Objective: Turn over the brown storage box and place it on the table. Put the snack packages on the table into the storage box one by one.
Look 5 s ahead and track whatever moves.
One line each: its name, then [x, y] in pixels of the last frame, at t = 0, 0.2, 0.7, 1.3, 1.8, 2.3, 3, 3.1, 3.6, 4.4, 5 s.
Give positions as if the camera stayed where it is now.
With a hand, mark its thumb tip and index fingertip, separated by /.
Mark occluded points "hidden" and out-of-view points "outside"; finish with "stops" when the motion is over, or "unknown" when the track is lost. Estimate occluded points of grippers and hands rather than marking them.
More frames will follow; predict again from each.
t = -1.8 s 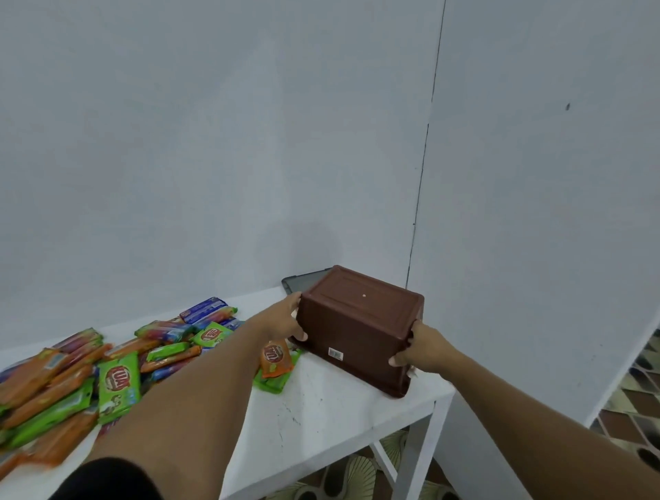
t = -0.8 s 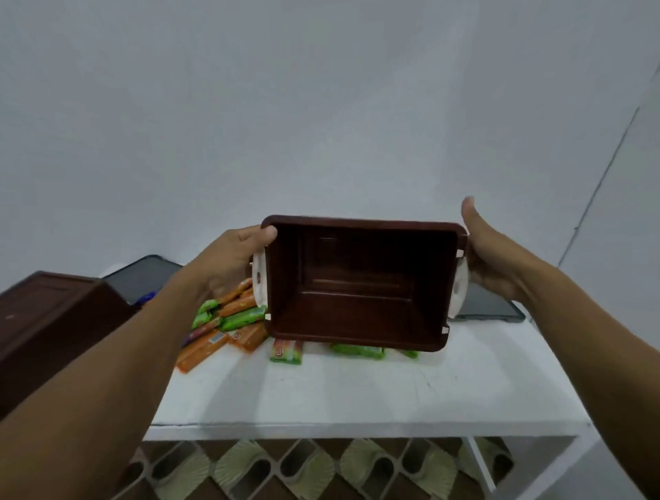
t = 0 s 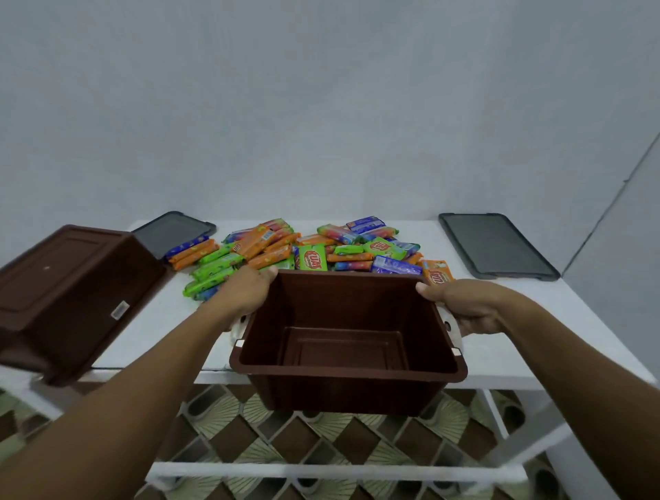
brown storage box with white latches: [348, 338] [349, 326] [348, 311] [355, 312] stops
green snack packet: [311, 258] [311, 258] [311, 258] [311, 258] [311, 258] [315, 258] [313, 225] [317, 228] [329, 277] [328, 314] [328, 311]
green snack packet: [349, 249] [349, 249] [349, 249] [349, 249] [349, 249] [345, 247] [365, 212] [372, 216] [382, 271] [374, 309] [368, 308]
left hand: [273, 264]/[266, 286] [276, 259]/[270, 288] [280, 245]/[277, 269] [277, 234]/[272, 261] [313, 238]/[317, 237] [298, 250]/[328, 247] [309, 237]/[324, 207] [315, 242]/[326, 208] [331, 293]/[334, 256] [319, 324]/[331, 289] [324, 320]/[319, 302]
right hand: [415, 288]/[417, 305] [416, 266]/[416, 288] [426, 255]/[415, 268] [413, 240]/[417, 251] [351, 234]/[345, 231] [342, 251]/[330, 246] [381, 208]/[367, 199] [387, 214]/[375, 202] [390, 264]/[393, 256] [383, 294]/[370, 293] [381, 318]/[360, 294]

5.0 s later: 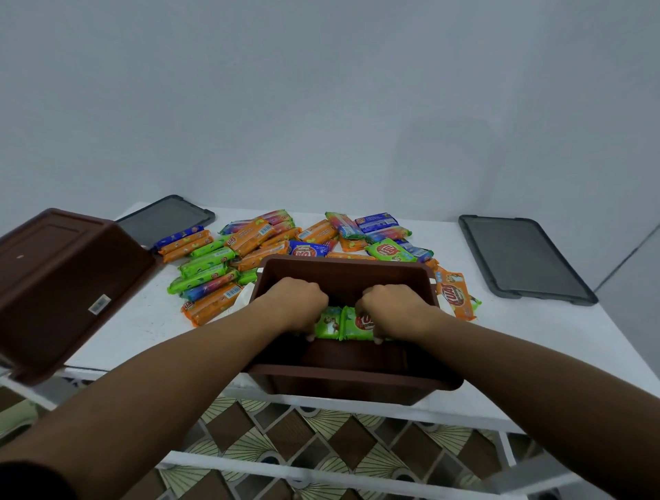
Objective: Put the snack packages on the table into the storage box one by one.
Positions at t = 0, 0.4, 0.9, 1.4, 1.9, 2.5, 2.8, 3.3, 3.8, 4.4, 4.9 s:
green snack packet: [207, 261] [207, 261] [207, 261] [207, 261] [206, 257] [207, 235] [237, 239] [297, 308] [311, 357] [310, 363] [307, 365]
orange snack packet: [262, 256] [262, 256] [262, 256] [262, 256] [253, 257] [269, 228] [305, 233] [372, 318] [379, 363] [377, 368] [376, 371]
left hand: [315, 335]/[312, 313] [323, 282]/[328, 282] [242, 236]/[246, 235] [204, 243]/[204, 245] [211, 262]/[217, 251] [214, 222]/[213, 227] [254, 229]/[259, 228] [316, 298]/[313, 296] [322, 358]/[329, 350] [309, 346]/[324, 353] [326, 294]/[331, 295]
right hand: [380, 338]/[359, 306] [343, 282]/[340, 280] [272, 235]/[267, 233] [250, 246]/[248, 249] [260, 256]/[257, 254] [272, 216]/[270, 223] [295, 230]/[297, 228] [365, 314]/[359, 307] [374, 364]/[365, 355] [372, 354]/[359, 354] [351, 296]/[344, 295]

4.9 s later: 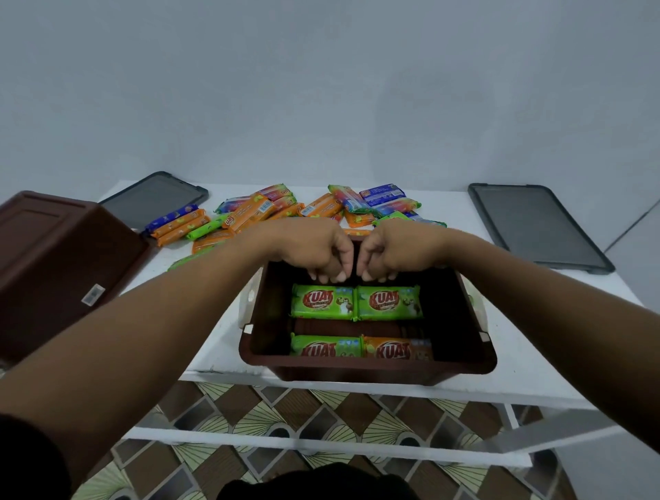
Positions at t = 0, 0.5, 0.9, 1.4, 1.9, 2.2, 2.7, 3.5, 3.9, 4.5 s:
green snack packet: [198, 260] [198, 260] [198, 260] [198, 260] [188, 260] [181, 242] [178, 215] [298, 218] [337, 278] [336, 300]
rainbow-coloured snack packet: [210, 271] [210, 271] [210, 271] [210, 271] [210, 271] [209, 269] [230, 236] [346, 222] [382, 276] [376, 299]
left hand: [341, 275]/[346, 275] [291, 231]/[296, 229] [234, 217]/[236, 220] [179, 232]/[197, 236] [194, 266]/[205, 243] [186, 238]/[186, 233] [189, 231]/[183, 204] [305, 243]/[307, 205] [337, 303]/[349, 260] [339, 321]/[349, 275]
right hand: [368, 276]/[360, 275] [310, 225]/[305, 222] [251, 218]/[249, 215] [233, 225]/[219, 233] [218, 257]/[211, 260] [216, 264]/[199, 257] [225, 222]/[225, 222] [337, 247]/[333, 197] [376, 300]/[374, 248] [374, 321]/[369, 276]

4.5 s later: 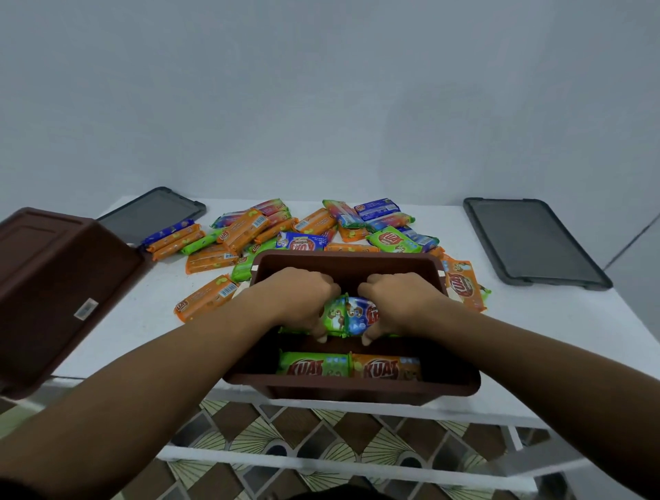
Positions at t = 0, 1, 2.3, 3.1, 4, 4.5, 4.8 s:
green snack packet: [326, 315] [316, 316] stops
rainbow-coloured snack packet: [343, 213] [343, 213] [343, 213] [351, 219] [328, 212] [304, 326] [307, 346]
blue snack packet: [376, 208] [376, 208] [376, 208] [374, 209] [382, 224] [374, 336] [370, 350]
left hand: [327, 338]/[339, 291] [326, 311]/[320, 306] [332, 192]/[345, 191] [347, 214]/[361, 210] [324, 243]/[339, 212] [313, 335]/[333, 320] [313, 351]/[330, 342]
right hand: [361, 338]/[358, 292] [358, 325]/[372, 309] [376, 193]/[375, 190] [376, 215]/[375, 202] [366, 250]/[364, 229] [367, 363]/[352, 320] [372, 358]/[351, 332]

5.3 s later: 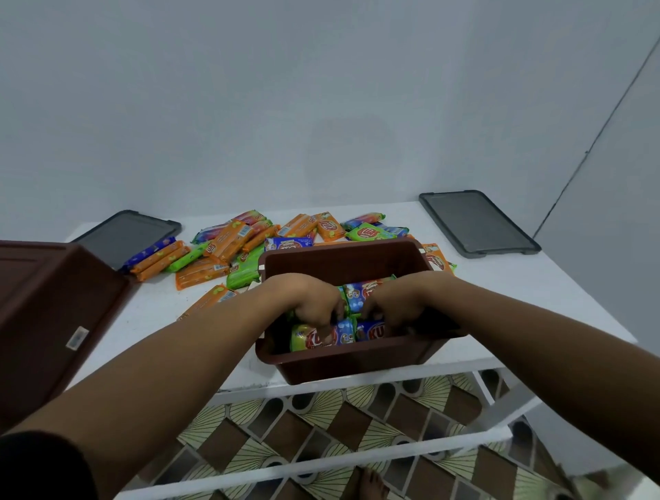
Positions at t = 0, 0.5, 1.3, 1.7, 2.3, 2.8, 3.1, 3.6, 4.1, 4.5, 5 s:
orange snack packet: [329, 227] [329, 227] [329, 227] [329, 227] [333, 231] [333, 234] [336, 222] [324, 199] [317, 232] [321, 282] [322, 296]
rainbow-coloured snack packet: [363, 221] [363, 221] [363, 221] [363, 221] [358, 222] [358, 219] [372, 205] [374, 198] [373, 233] [364, 266] [366, 291]
left hand: [333, 337]/[341, 319] [333, 320]/[347, 312] [328, 191]/[330, 196] [329, 202]/[329, 204] [336, 221]/[329, 215] [342, 219]/[331, 222] [351, 219]/[336, 216] [330, 205]/[311, 202] [313, 247]/[303, 222] [313, 298]/[304, 274] [316, 309]/[313, 277]
right hand: [383, 330]/[360, 317] [378, 320]/[360, 312] [372, 196]/[369, 195] [369, 203]/[364, 206] [366, 217]/[352, 215] [369, 212]/[356, 216] [374, 197]/[368, 198] [371, 215]/[364, 185] [369, 253]/[361, 218] [366, 284]/[354, 248] [363, 304]/[349, 268]

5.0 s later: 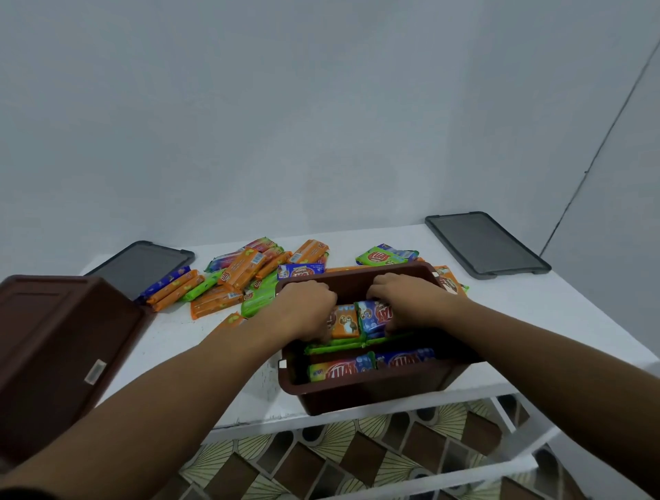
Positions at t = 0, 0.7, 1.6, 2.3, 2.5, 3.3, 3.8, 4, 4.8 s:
orange snack packet: [308, 253] [308, 253] [308, 253] [308, 253] [315, 250] [330, 239] [315, 244] [311, 247] [338, 349]
green snack packet: [381, 257] [381, 257] [381, 257] [381, 257] [383, 260] [363, 241] [366, 237] [372, 241] [402, 338]
left hand: [333, 336]/[329, 303] [332, 317]/[337, 312] [333, 246]/[331, 248] [320, 243]/[316, 241] [319, 254]/[314, 247] [334, 244]/[330, 231] [323, 244]/[325, 241] [317, 245]/[321, 245] [345, 354]/[351, 342]
right hand: [380, 330]/[364, 293] [378, 312]/[365, 308] [371, 236]/[365, 236] [369, 254]/[380, 248] [364, 262]/[377, 248] [361, 255]/[361, 231] [366, 253]/[358, 222] [371, 257]/[358, 220] [400, 356]/[377, 321]

